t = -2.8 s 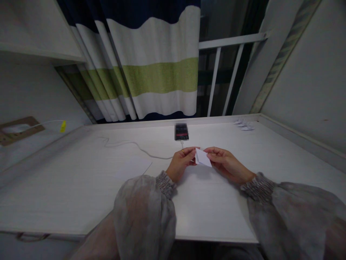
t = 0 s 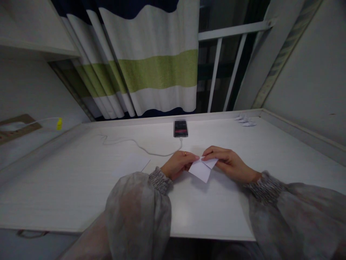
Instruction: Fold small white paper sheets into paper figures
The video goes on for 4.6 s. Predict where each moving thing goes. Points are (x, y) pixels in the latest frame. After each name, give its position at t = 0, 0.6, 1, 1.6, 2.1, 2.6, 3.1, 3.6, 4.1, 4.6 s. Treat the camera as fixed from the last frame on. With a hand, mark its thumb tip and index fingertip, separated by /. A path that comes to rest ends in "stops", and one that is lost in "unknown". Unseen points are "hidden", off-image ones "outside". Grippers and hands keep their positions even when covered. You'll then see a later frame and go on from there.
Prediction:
right hand: (210, 160)/(201, 163) (203, 160)/(202, 164) (203, 159)/(204, 164) (203, 160)/(205, 165) (203, 161)/(203, 166) (206, 156)/(204, 156) (207, 154)/(203, 155) (209, 154)/(206, 156) (214, 145)/(207, 149) (209, 152)/(209, 158)

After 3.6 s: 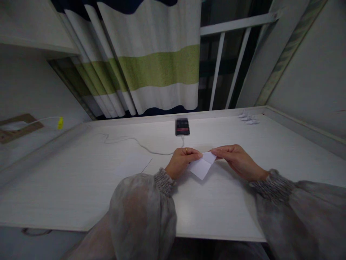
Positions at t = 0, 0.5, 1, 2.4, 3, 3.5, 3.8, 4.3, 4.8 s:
folded white paper sheet: (202, 165) (201, 164) (201, 164) (200, 167) (201, 169) (205, 168) (200, 162) (210, 150) (200, 156)
left hand: (203, 156)/(202, 157) (202, 155)/(200, 157) (203, 154)/(201, 157) (201, 155)/(199, 156) (206, 158)/(204, 160) (204, 159)/(203, 162) (200, 154)/(198, 158) (194, 143)/(194, 148) (200, 151)/(198, 152)
right hand: (211, 152)/(208, 154) (217, 143)/(210, 147) (212, 150)/(211, 157) (213, 150)/(216, 158) (205, 156)/(207, 158) (209, 156)/(213, 160) (208, 155)/(211, 158) (211, 154)/(210, 155) (208, 157)/(206, 148)

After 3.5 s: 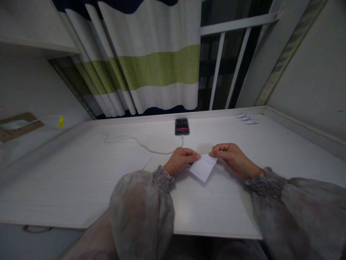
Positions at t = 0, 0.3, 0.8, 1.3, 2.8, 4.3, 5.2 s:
folded white paper sheet: (204, 167) (199, 161) (209, 149) (199, 154) (201, 159) stops
left hand: (203, 157)/(202, 161) (199, 152)/(197, 156) (193, 142)/(194, 147) (199, 149)/(198, 151) (198, 150)/(197, 153) (199, 150)/(199, 151) (200, 151)/(201, 152)
right hand: (208, 155)/(212, 158) (207, 153)/(210, 157) (210, 152)/(209, 153) (207, 156)/(205, 147) (214, 157)/(202, 155) stops

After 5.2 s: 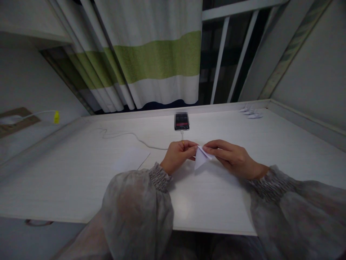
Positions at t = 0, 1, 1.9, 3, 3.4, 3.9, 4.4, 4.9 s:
left hand: (200, 148)/(201, 148) (200, 146)/(200, 149) (203, 154)/(201, 154) (201, 152)/(200, 154) (201, 151)/(199, 153) (201, 152)/(198, 152) (200, 152)/(197, 152) (196, 147)/(194, 148)
right hand: (215, 153)/(200, 151) (215, 154)/(197, 152) (202, 155)/(201, 156) (200, 155)/(199, 156) (200, 155)/(197, 156) (200, 155)/(198, 157) (204, 157)/(204, 161) (208, 145)/(206, 153)

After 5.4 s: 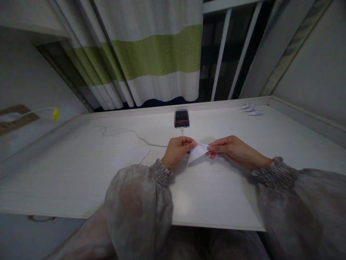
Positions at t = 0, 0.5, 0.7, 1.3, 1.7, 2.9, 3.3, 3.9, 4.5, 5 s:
folded white paper sheet: (198, 152) (195, 150) (201, 155) (198, 156) (197, 156) (196, 153) (197, 154) (198, 148) (202, 147) (202, 140)
left hand: (198, 144)/(196, 144) (195, 143)/(193, 144) (201, 147)/(199, 148) (199, 148)/(197, 148) (195, 149)/(194, 151) (196, 146)/(194, 147) (197, 147)/(196, 148) (196, 141)/(194, 144) (198, 138)/(196, 142) (196, 135)/(194, 140)
right hand: (207, 149)/(207, 152) (213, 141)/(214, 145) (205, 145)/(204, 150) (204, 150)/(209, 157) (209, 156)/(215, 161) (206, 149)/(211, 155) (207, 151)/(214, 155) (209, 136)/(208, 148) (201, 142)/(204, 147) (200, 143)/(204, 149)

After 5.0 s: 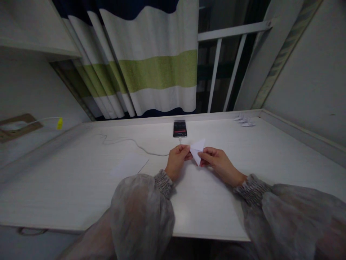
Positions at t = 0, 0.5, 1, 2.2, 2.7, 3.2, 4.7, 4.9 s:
folded white paper sheet: (198, 151) (198, 151) (197, 158) (197, 156) (197, 153) (197, 156) (203, 160) (203, 162)
left hand: (193, 146)/(191, 150) (201, 154)/(197, 156) (201, 154)/(197, 155) (197, 151)/(191, 148) (199, 154)/(192, 148) (198, 154)/(191, 147) (199, 149)/(200, 154) (200, 151)/(199, 154)
right hand: (196, 153)/(200, 159) (199, 159)/(200, 163) (195, 162)/(198, 160) (198, 156)/(199, 155) (196, 161)/(198, 157) (197, 159)/(199, 156) (209, 158)/(197, 153) (208, 158)/(197, 155)

